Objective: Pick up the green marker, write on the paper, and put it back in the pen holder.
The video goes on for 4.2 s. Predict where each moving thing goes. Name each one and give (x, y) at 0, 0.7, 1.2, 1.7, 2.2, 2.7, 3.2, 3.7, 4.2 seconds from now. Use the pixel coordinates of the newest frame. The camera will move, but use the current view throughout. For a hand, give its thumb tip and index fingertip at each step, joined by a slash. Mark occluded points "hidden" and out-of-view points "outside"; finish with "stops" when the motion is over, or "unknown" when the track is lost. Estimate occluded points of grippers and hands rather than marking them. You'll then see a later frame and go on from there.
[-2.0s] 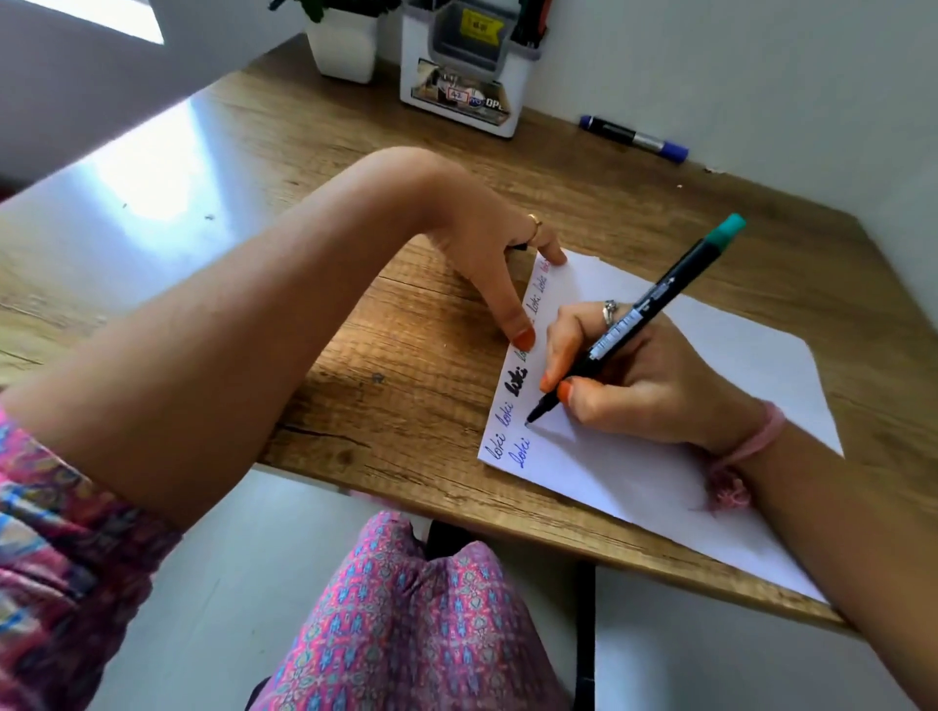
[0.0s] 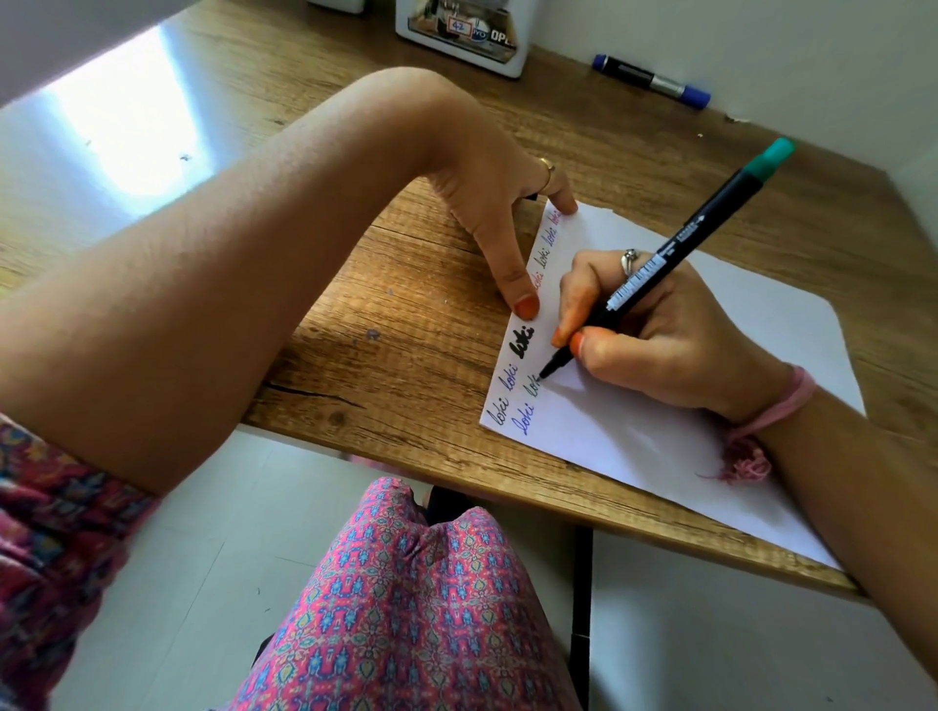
green-capped black marker: hidden hidden (743, 188) (693, 202) (660, 180) (614, 158) (606, 149) (616, 120) outside
left hand: (534, 289)/(545, 209) (539, 278)/(544, 193) (534, 187)/(549, 201) (516, 178)/(554, 180) (535, 139)/(549, 164) (539, 121)/(568, 120) (561, 112)/(577, 72) (585, 56)/(590, 12) outside

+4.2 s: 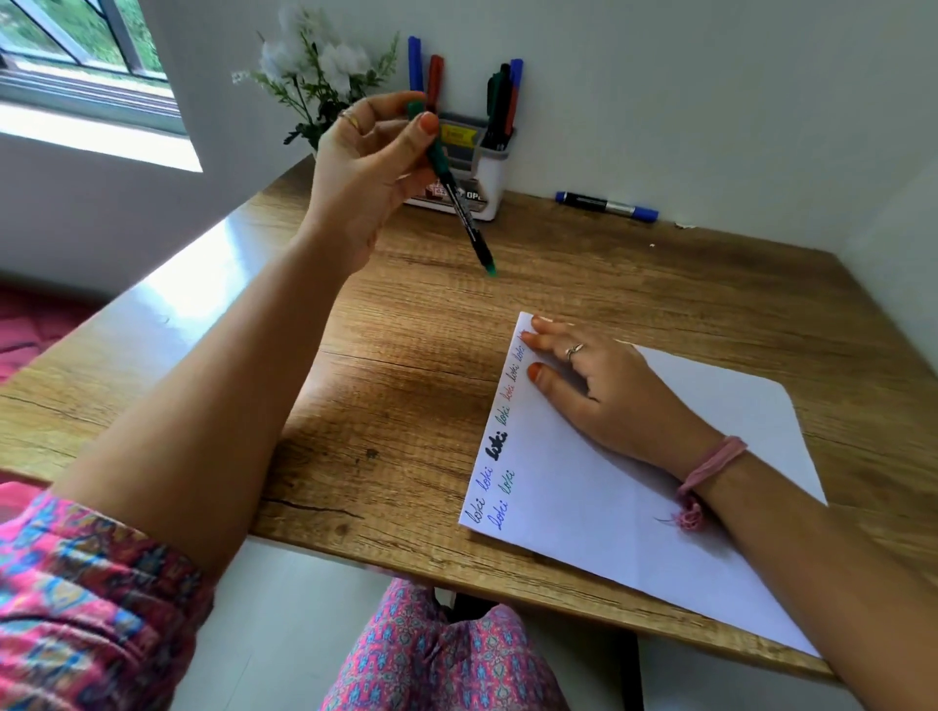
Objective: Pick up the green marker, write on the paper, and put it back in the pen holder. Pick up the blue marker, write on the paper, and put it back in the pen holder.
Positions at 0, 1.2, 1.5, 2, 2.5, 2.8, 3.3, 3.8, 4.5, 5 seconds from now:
green-capped black marker: (453, 191) (414, 88) (416, 104) (415, 98) stops
blue permanent marker: (607, 207) (607, 207) (607, 207) (607, 207) (607, 207) (609, 206) (601, 217) (565, 201) (539, 278) (605, 295)
left hand: (428, 131)/(423, 115) (416, 44)/(401, 31) (424, 62)/(412, 39) (498, 30)/(489, 3) (589, 180)/(592, 165) (597, 201)/(588, 183) (580, 205)/(579, 189) (543, 168)/(532, 156) (536, 217)/(557, 216) (600, 246)/(603, 281)
right hand: (535, 366)/(522, 328) (543, 357)/(514, 315) (541, 358)/(512, 317) (541, 357)/(515, 316) (533, 354)/(518, 309) (534, 354)/(521, 312) (535, 355)/(521, 308) (533, 355)/(521, 313) (591, 301)/(573, 287) (597, 290)/(583, 304)

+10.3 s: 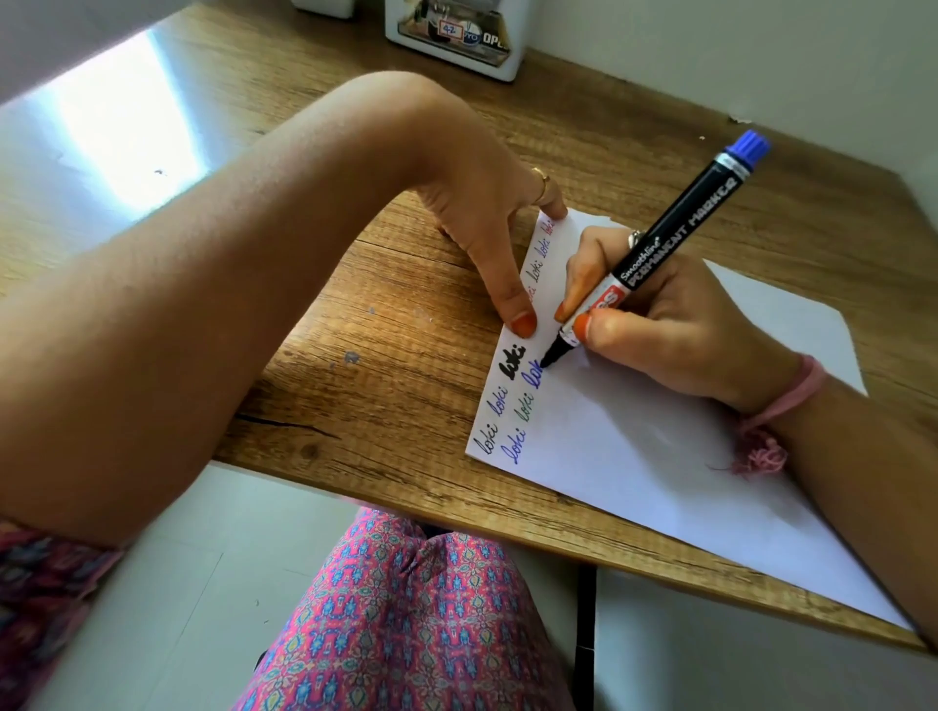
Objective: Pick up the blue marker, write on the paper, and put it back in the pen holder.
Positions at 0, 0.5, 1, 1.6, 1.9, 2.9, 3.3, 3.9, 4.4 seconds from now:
blue permanent marker: hidden hidden (685, 214) (685, 187) (669, 184) (621, 173) (625, 172) (632, 151) (597, 105)

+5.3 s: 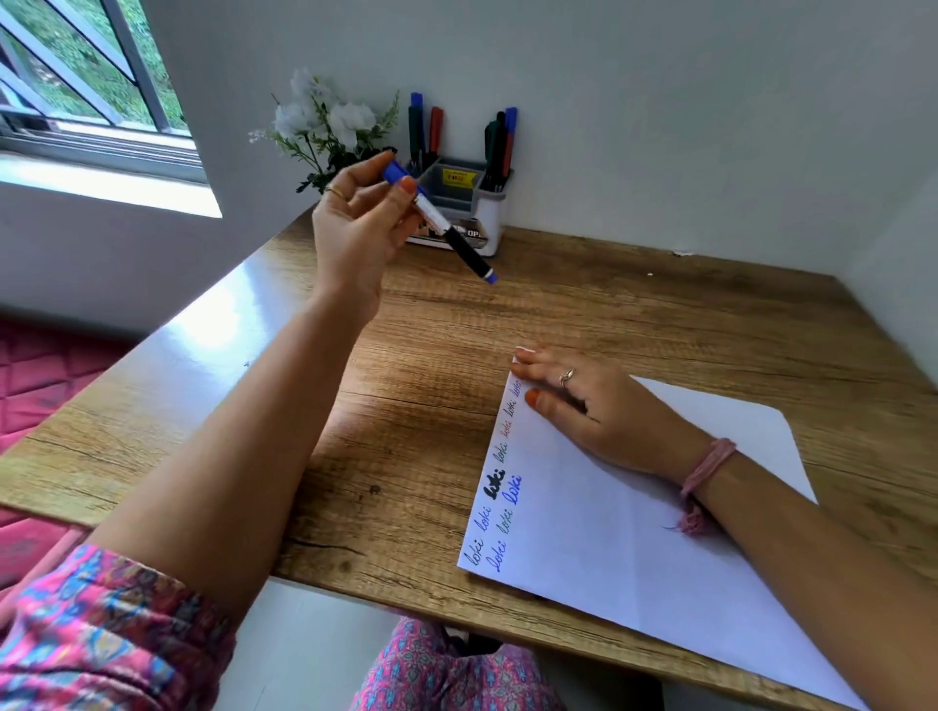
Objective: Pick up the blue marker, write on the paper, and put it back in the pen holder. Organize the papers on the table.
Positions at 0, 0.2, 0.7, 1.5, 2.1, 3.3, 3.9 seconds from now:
blue permanent marker: (441, 224) (413, 190) (406, 97) (422, 144) hidden (427, 149) (427, 149)
white sheet of paper: (648, 506) (648, 506) (648, 506) (648, 506) (648, 506) (646, 471) (645, 478)
left hand: (410, 193)/(397, 168) (381, 163)/(360, 136) (398, 48)/(381, 22) (415, 138)/(409, 104) (455, 118)/(451, 116) (498, 413)/(463, 344) (509, 422)/(467, 341)
right hand: (530, 395)/(510, 365) (534, 388)/(511, 361) (536, 384)/(507, 357) (534, 382)/(506, 357) (534, 383)/(507, 354) (579, 398)/(600, 345) (596, 380)/(620, 340)

